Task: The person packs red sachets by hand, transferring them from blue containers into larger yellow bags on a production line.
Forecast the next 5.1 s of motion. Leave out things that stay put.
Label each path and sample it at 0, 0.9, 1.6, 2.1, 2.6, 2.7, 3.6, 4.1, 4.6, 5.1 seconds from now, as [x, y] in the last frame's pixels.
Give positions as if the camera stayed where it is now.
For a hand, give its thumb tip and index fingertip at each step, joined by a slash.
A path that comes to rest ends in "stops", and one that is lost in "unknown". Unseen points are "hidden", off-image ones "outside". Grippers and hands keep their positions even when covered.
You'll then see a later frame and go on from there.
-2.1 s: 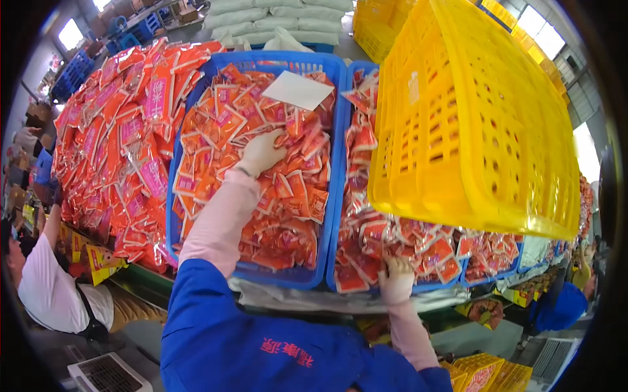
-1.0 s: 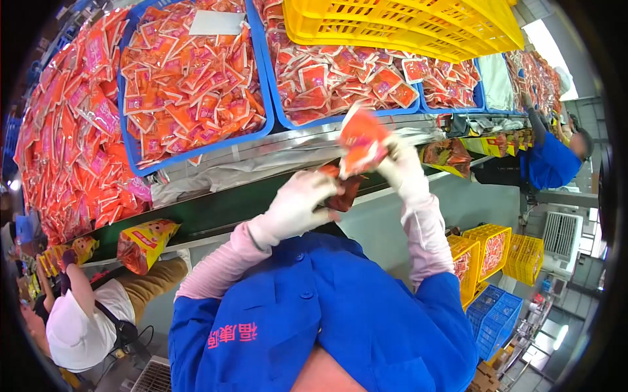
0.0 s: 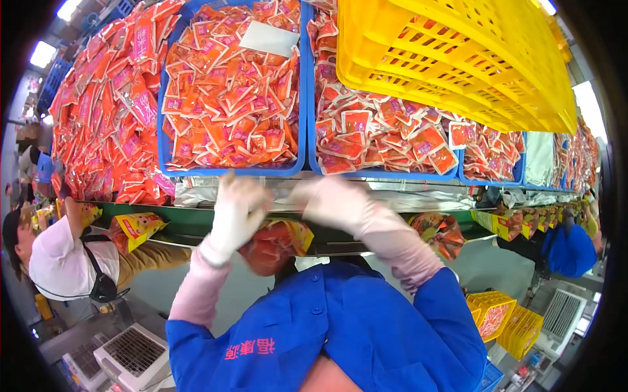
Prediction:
bunch of red sachets: hidden hidden hidden hidden [363, 226] [413, 241] hidden hidden hidden hidden
bunch of red sachets: hidden hidden hidden hidden hidden hidden hidden hidden [363, 230] [421, 259]
yellow printed bag: [439, 233] [405, 248] [339, 229] [203, 272] stops
yellow printed bag: hidden hidden hidden hidden [458, 260] [458, 260] [359, 231] [323, 254] stops
left hand: [267, 203]/[265, 198] [388, 271]/[399, 260] [322, 265]/[321, 266] [269, 163]/[268, 158] [351, 230]/[360, 218] [375, 265]/[387, 251] [360, 259]/[359, 260] [281, 152]/[282, 143] [359, 216]/[361, 206] [374, 280]/[390, 263]
right hand: [300, 209]/[293, 201] [412, 253]/[412, 242] [334, 242]/[336, 242] [321, 173]/[325, 162] [354, 239]/[357, 206] [410, 243]/[416, 223] [366, 245]/[366, 239] [345, 150]/[343, 139] [360, 240]/[366, 205] [428, 263]/[431, 250]

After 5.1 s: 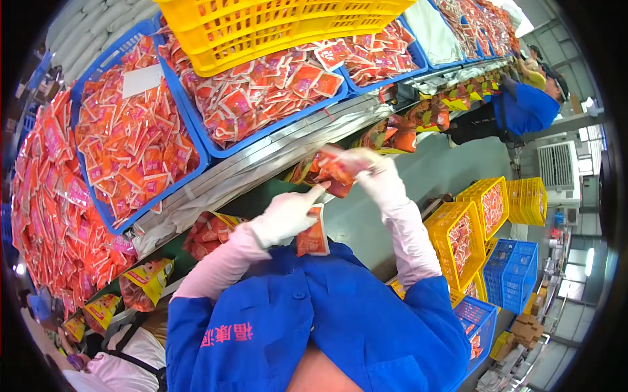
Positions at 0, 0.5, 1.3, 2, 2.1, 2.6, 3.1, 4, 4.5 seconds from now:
bunch of red sachets: hidden hidden [266, 168] [285, 181] [273, 192] hidden hidden hidden hidden
bunch of red sachets: hidden hidden hidden hidden hidden hidden [206, 149] [270, 193] hidden
yellow printed bag: [316, 171] [280, 184] [234, 222] [202, 250] stops
yellow printed bag: hidden [339, 151] [339, 151] [286, 179] [271, 190] [115, 293] stops
yellow printed bag: hidden hidden hidden [356, 155] [356, 155] [356, 155] [356, 155] [270, 192] [236, 221]
left hand: [314, 215]/[320, 193] [278, 221]/[276, 220] [254, 165]/[255, 154] [281, 216]/[280, 214] [273, 219]/[272, 219] [156, 191]/[143, 182] [191, 160]/[189, 151] [269, 233]/[269, 231] [235, 239]/[228, 233]
right hand: [350, 168]/[341, 154] [282, 207]/[284, 203] [264, 178]/[247, 153] [286, 204]/[288, 201] [278, 213]/[285, 210] [230, 129]/[221, 118] [212, 138]/[196, 130] [283, 207]/[287, 205] [244, 212]/[242, 209]

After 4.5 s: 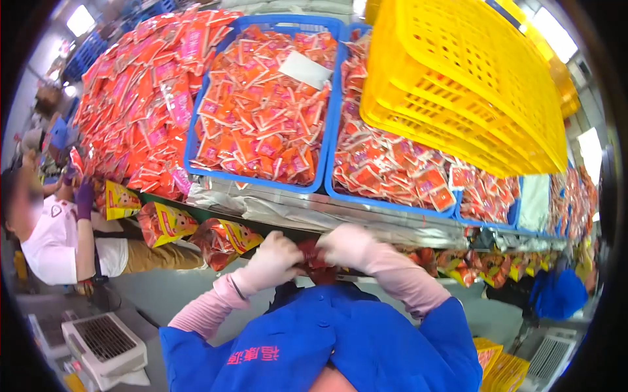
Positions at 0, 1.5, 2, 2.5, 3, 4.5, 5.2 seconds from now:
yellow printed bag: [316, 260] [218, 244] [218, 244] [218, 244] [218, 244] hidden hidden
yellow printed bag: hidden [332, 251] [308, 246] [287, 255] [287, 255] [287, 255] hidden
yellow printed bag: hidden [387, 266] [387, 266] [387, 266] [333, 265] [210, 235] [210, 235]
yellow printed bag: hidden hidden hidden hidden hidden [348, 276] [265, 254]
left hand: [300, 270]/[299, 262] [314, 276]/[314, 274] [289, 269]/[290, 265] [275, 156]/[276, 146] [326, 269]/[334, 255] [331, 281]/[337, 272] [290, 181]/[278, 172]
right hand: [326, 257]/[323, 252] [327, 267]/[328, 259] [297, 263]/[299, 259] [351, 170]/[354, 169] [359, 248]/[355, 234] [366, 263]/[361, 247] [352, 185]/[354, 175]

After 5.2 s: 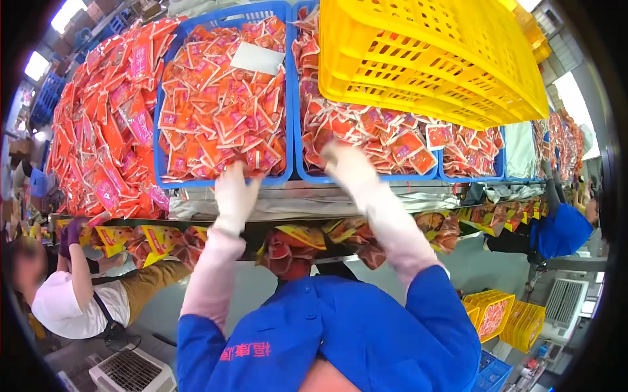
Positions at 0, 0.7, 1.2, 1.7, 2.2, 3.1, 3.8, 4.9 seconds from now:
bunch of red sachets: hidden hidden hidden [327, 138] [324, 125] [281, 258] [269, 246] hidden
yellow printed bag: [358, 240] [320, 249] [291, 242] [291, 242] [291, 242] [291, 242] [291, 242] hidden
yellow printed bag: hidden [363, 236] [363, 236] [363, 236] [363, 236] [280, 247] [238, 256] [238, 256]
left hand: [260, 174]/[246, 168] [314, 261]/[322, 249] [258, 195]/[253, 184] [261, 149]/[259, 140] [231, 153]/[239, 143] [264, 261]/[266, 257] [236, 215]/[228, 206] [286, 264]/[284, 265]
right hand: [323, 166]/[324, 156] [333, 248]/[332, 238] [347, 176]/[346, 165] [323, 153]/[325, 139] [320, 146]/[323, 134] [290, 254]/[289, 245] [280, 236]/[265, 220] [294, 253]/[297, 252]

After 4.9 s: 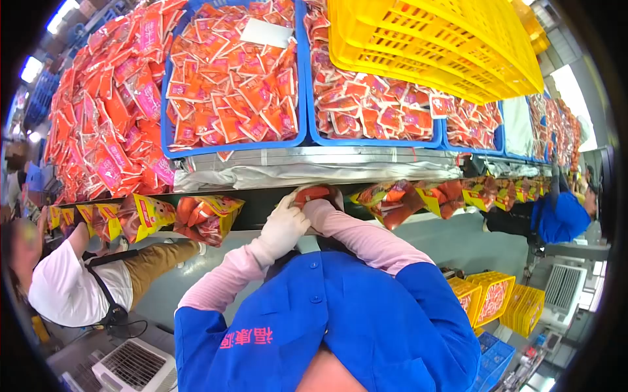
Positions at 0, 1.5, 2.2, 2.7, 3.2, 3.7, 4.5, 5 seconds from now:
red sachet: hidden hidden hidden hidden hidden [300, 171] [323, 193] [336, 206]
yellow printed bag: [317, 201] [231, 201] [231, 201] hidden hidden hidden hidden hidden
yellow printed bag: [388, 201] [314, 198] hidden hidden hidden hidden hidden hidden
yellow printed bag: hidden [384, 183] [384, 183] [306, 198] [284, 211] hidden hidden hidden
yellow printed bag: hidden hidden hidden [384, 195] [384, 195] [384, 195] [297, 204] [280, 196]
left hand: [302, 225]/[300, 226] [306, 229]/[306, 224] [322, 196]/[335, 185] [297, 227]/[298, 226] [267, 119]/[257, 115] [291, 177]/[298, 168] [286, 238]/[285, 236] [329, 214]/[335, 201]
right hand: [306, 221]/[308, 220] [310, 225]/[310, 222] [373, 129]/[363, 115] [296, 213]/[298, 213] [362, 123]/[374, 118] [393, 139]/[384, 132] [287, 221]/[287, 219] [332, 129]/[333, 120]

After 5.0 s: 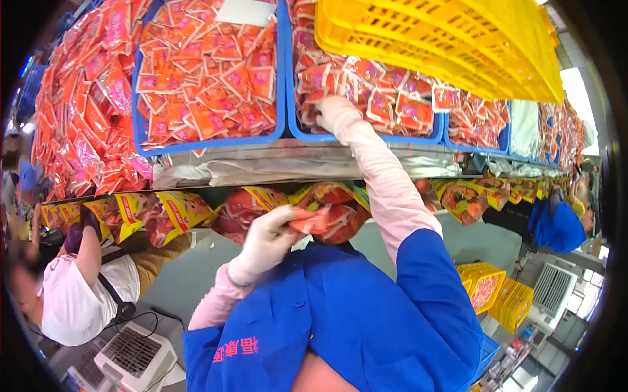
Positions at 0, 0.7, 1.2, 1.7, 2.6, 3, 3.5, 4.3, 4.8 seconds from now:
red sachet: hidden hidden hidden hidden hidden [241, 118] [306, 226] [252, 255] hidden
red sachet: hidden hidden hidden hidden hidden [365, 132] [347, 221] hidden hidden
yellow printed bag: [334, 209] [287, 201] [271, 215] [271, 215] hidden hidden hidden hidden hidden
yellow printed bag: hidden [355, 213] [355, 213] [319, 219] [251, 218] stops
yellow printed bag: hidden hidden hidden hidden [346, 213] [346, 213] [346, 213] [249, 213] [222, 216]
left hand: [301, 230]/[309, 217] [271, 245]/[270, 243] [263, 93]/[256, 85] [301, 226]/[308, 216] [248, 113]/[241, 105] [228, 120]/[228, 110] [290, 224]/[293, 218] [239, 250]/[246, 239] [304, 229]/[315, 217]
right hand: [316, 119]/[319, 108] [281, 225]/[282, 220] [315, 112]/[314, 98] [335, 188]/[335, 187] [320, 96]/[316, 83] [373, 136]/[378, 133] [354, 228]/[357, 222] [260, 217]/[260, 210] [318, 89]/[325, 93]

